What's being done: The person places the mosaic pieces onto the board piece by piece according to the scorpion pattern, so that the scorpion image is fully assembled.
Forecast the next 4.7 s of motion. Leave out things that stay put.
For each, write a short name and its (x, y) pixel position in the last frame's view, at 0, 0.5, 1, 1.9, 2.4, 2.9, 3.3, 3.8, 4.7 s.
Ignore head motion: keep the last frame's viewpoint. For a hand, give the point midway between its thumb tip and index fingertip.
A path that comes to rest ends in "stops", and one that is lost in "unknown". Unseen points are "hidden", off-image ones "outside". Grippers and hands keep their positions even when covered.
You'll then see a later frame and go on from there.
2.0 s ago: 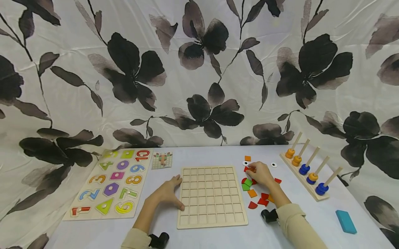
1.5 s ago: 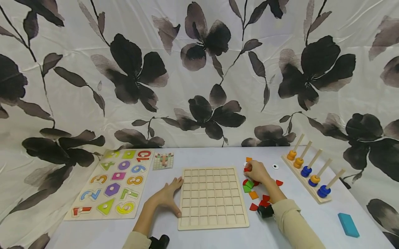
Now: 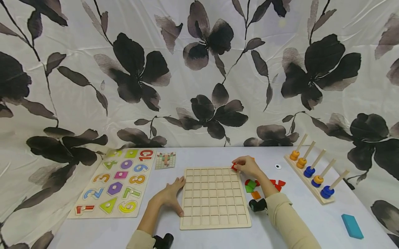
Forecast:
red quarter-circle mosaic piece: (234, 167) (233, 170) (232, 171) (232, 171) (232, 170) (232, 168) (226, 167) stops
right hand: (228, 164) (225, 168) (227, 170) (226, 171) (226, 171) (226, 167) (220, 166) stops

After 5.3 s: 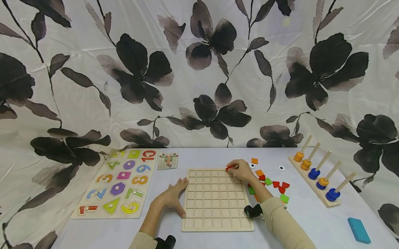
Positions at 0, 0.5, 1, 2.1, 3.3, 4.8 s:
right hand: (221, 168) (223, 166) (223, 164) (224, 168) (223, 169) (254, 172)

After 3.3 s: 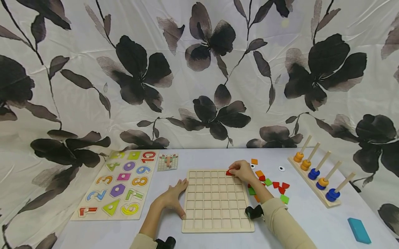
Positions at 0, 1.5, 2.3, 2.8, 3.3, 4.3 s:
red quarter-circle mosaic piece: (262, 178) (262, 178) (262, 177) (259, 170) (241, 171) (240, 170)
right hand: (223, 169) (254, 172) (255, 177) (247, 171) (233, 170) (234, 167)

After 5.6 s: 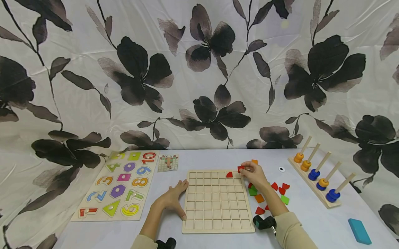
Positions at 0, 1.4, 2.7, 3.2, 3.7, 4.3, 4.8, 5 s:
red quarter-circle mosaic piece: (241, 169) (236, 181) stops
right hand: (234, 167) (231, 180) (249, 173) (250, 173) (249, 173) (252, 173) (245, 185) (243, 186)

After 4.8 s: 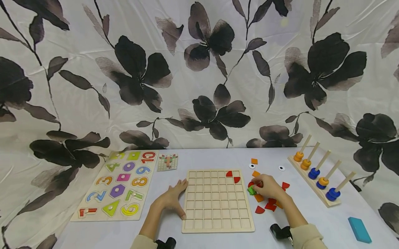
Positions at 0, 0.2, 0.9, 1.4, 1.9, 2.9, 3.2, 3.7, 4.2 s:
green square mosaic piece: (254, 187) (253, 187) (237, 179) (228, 179) stops
right hand: (245, 184) (242, 186) (229, 177) (220, 177) (221, 179) (257, 177) (262, 184) (257, 182) (254, 180)

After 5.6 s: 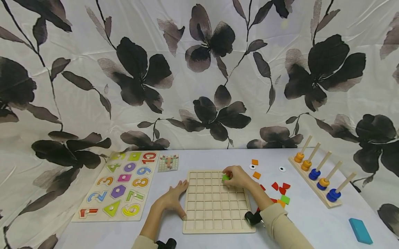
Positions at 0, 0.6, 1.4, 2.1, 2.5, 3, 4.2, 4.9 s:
green square mosaic piece: (225, 178) (251, 175) (264, 177) (264, 177) (264, 177) (264, 177) (264, 177) hidden
red quarter-circle mosaic piece: (261, 187) (261, 187) (261, 187) (260, 186) (255, 178) (230, 178) (221, 181) (222, 181)
right hand: (218, 176) (243, 174) (253, 189) (254, 188) (249, 177) (221, 175) (213, 180) (242, 174)

